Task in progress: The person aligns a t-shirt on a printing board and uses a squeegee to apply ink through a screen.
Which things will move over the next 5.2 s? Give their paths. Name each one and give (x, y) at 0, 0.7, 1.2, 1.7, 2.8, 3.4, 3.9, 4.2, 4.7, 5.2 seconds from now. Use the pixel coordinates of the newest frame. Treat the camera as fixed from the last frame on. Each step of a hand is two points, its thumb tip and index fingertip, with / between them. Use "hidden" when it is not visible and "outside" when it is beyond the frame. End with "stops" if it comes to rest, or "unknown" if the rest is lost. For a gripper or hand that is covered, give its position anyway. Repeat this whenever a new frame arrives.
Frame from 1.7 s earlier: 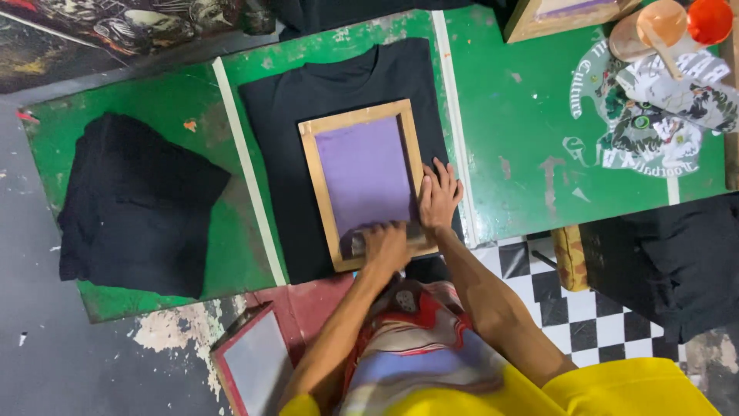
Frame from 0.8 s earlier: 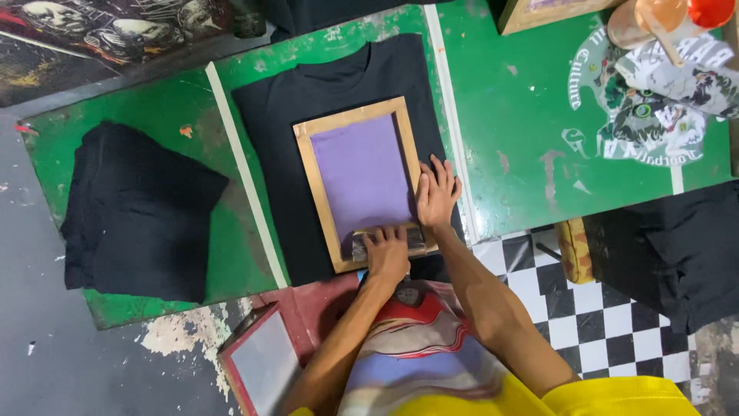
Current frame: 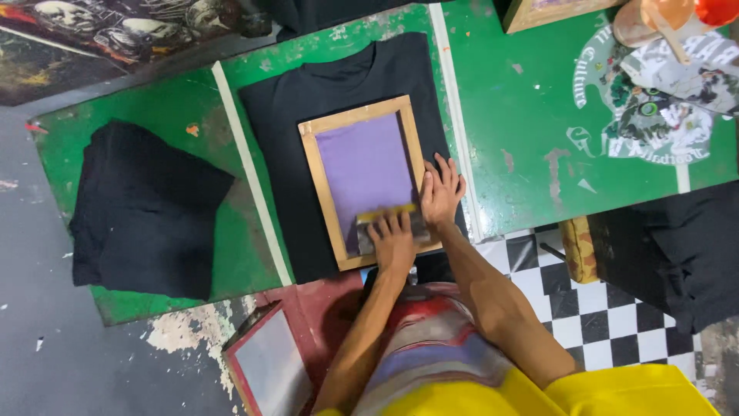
squeegee with yellow blade: (390, 228) (371, 143) (394, 243) (364, 141) (365, 142) (342, 169) stops
small wooden frame with purple screen: (368, 183) (371, 184) (367, 184) (368, 182) (367, 181) (368, 185) (349, 191) (352, 192) (348, 197) (345, 225)
left hand: (402, 229)/(397, 207) (384, 154)/(380, 124) (405, 251)/(401, 224) (379, 153)/(372, 121) (374, 162)/(371, 121) (346, 213)/(343, 176) (351, 274)/(331, 244) (337, 278)/(328, 249) (330, 270)/(327, 257) (319, 293)/(312, 278)
right hand: (428, 175)/(423, 163) (430, 178)/(425, 166) (427, 175)/(423, 164) (428, 179)/(424, 166) (428, 179)/(425, 166) (426, 188)/(433, 168) (391, 269)/(398, 222) (408, 262)/(402, 229) (403, 259)/(399, 236) (398, 291)/(405, 272)

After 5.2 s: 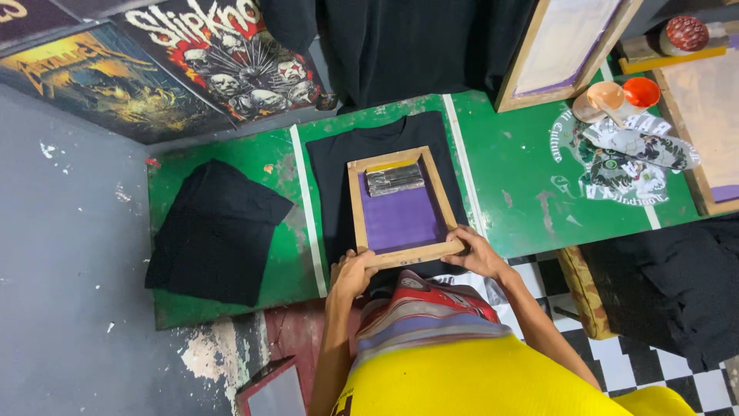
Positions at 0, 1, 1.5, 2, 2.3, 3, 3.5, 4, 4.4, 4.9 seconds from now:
small wooden frame with purple screen: (403, 208) (406, 208) (395, 219) (391, 226) (399, 232) (401, 233) (477, 211) (497, 208) (508, 203) (467, 184)
left hand: (376, 270)/(370, 258) (372, 269)/(373, 252) (375, 286)/(373, 270) (371, 276)/(370, 274) (368, 232)/(354, 230) (377, 229)/(366, 228) (476, 199)/(465, 196) (504, 192)/(492, 194) (511, 187)/(486, 181) (439, 184)/(419, 180)
right hand: (444, 261)/(449, 245) (446, 259)/(450, 243) (439, 274)/(440, 256) (434, 276)/(435, 253) (433, 220)/(454, 204) (447, 216)/(457, 202) (542, 196)/(552, 180) (570, 189)/(579, 179) (573, 183)/(588, 171) (477, 181)/(481, 174)

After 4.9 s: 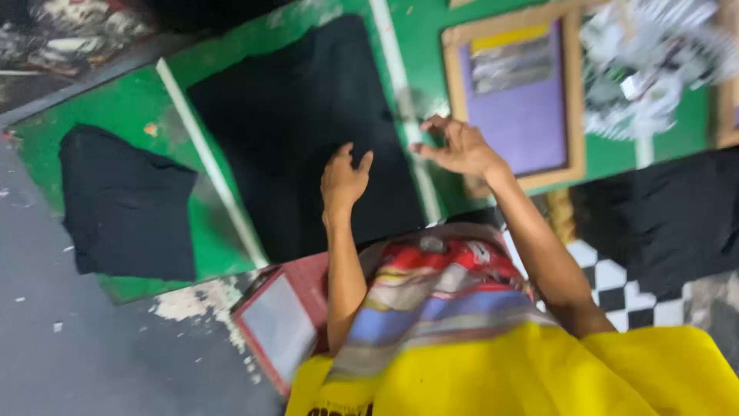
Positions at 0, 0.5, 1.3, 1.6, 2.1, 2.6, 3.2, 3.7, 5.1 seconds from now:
black t-shirt: (309, 141) (309, 141) (330, 162) (413, 217) (542, 248) (640, 219) stops
black t-shirt: (127, 208) (127, 208) (127, 208) (127, 208) (127, 208) (127, 208) (127, 208) (127, 208) (99, 178)
left hand: (370, 152)/(348, 141) (255, 169)/(246, 161) (244, 201)/(242, 199) (314, 197)/(314, 187) (582, 219)/(582, 198) (710, 243)/(725, 213) outside (606, 383)/(630, 359) (154, 218)/(157, 227)
right hand: (416, 150)/(428, 129) (323, 153)/(343, 135) (411, 189)/(412, 188) (524, 298)/(527, 286) (633, 379)/(637, 365) (734, 335)/(722, 318) (658, 266)/(625, 254) (519, 240)/(491, 243) (157, 141)/(148, 111)

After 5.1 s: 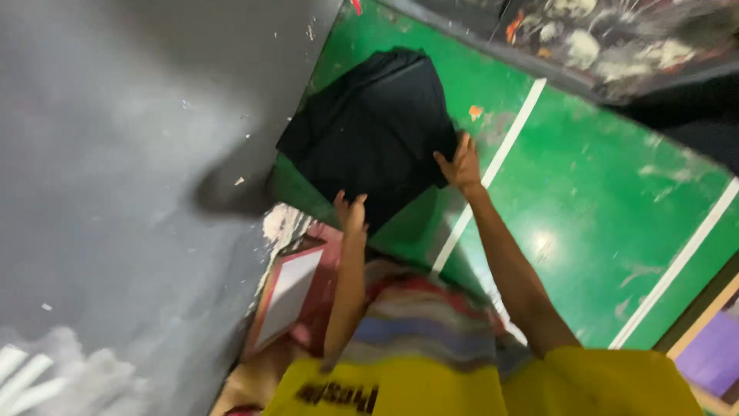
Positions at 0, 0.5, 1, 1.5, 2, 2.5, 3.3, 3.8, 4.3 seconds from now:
black t-shirt: (372, 136) (417, 163) (529, 248) (551, 289) (534, 281) (588, 349) outside outside (632, 409)
left hand: (364, 197)/(343, 193) (396, 210)/(386, 198) (462, 261)/(462, 241) (497, 295)/(493, 284) (496, 255)/(508, 245) (552, 301)/(575, 298) (598, 326)/(616, 304) (600, 345)/(585, 331) (621, 309)/(618, 280)
right hand: (436, 152)/(460, 129) (472, 222)/(480, 225) (545, 332)/(568, 341) (520, 251)/(536, 238) (525, 273)/(539, 268) (561, 321)/(567, 309) (614, 393)/(656, 347) (586, 355)/(610, 342) (604, 346)/(607, 340)

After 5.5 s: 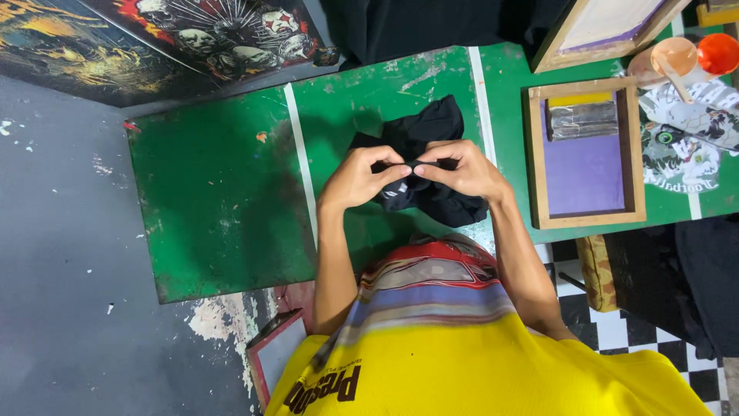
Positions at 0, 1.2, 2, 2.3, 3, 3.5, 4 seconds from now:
black t-shirt: (420, 159) (421, 165) (419, 163) (419, 163) (417, 165) (414, 167) (417, 180)
left hand: (407, 170)/(404, 165) (390, 164)/(382, 160) (398, 164)/(385, 139) (389, 161)/(382, 156) (423, 200)/(398, 199) (381, 170)/(409, 162) (384, 182)/(385, 161)
right hand: (418, 170)/(418, 167) (413, 190)/(417, 192) (427, 181)/(428, 126) (435, 176)/(445, 112) (434, 131)/(450, 111) (475, 165)/(427, 204) (448, 176)/(441, 170)

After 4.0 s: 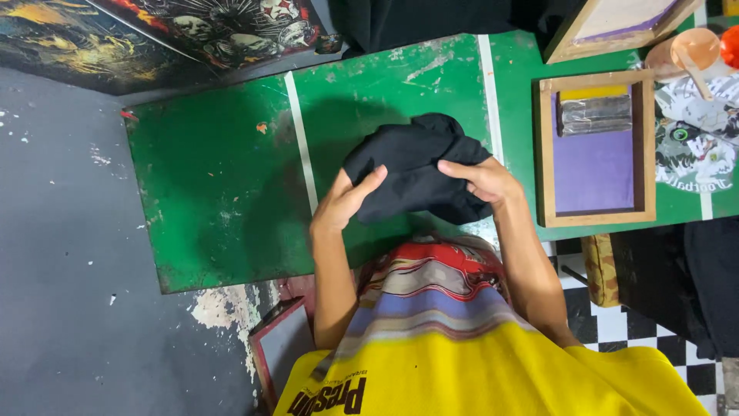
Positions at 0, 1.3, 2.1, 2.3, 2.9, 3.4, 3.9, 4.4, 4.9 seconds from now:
black t-shirt: (418, 169) (420, 156) (420, 154) (423, 155) (428, 155) stops
left hand: (382, 173)/(384, 149) (405, 169)/(395, 141) (379, 167)/(374, 132) (409, 171)/(383, 132) (398, 170)/(382, 132) (423, 180)/(395, 152) (458, 184)/(410, 153) (439, 170)/(414, 143) (417, 168)/(389, 137)
right hand: (450, 164)/(443, 156) (411, 162)/(423, 152) (427, 162)/(440, 176) (422, 164)/(451, 188) (436, 162)/(451, 182) (457, 179)/(457, 172) (466, 186)/(469, 174) (465, 187)/(466, 183) (476, 197)/(467, 186)

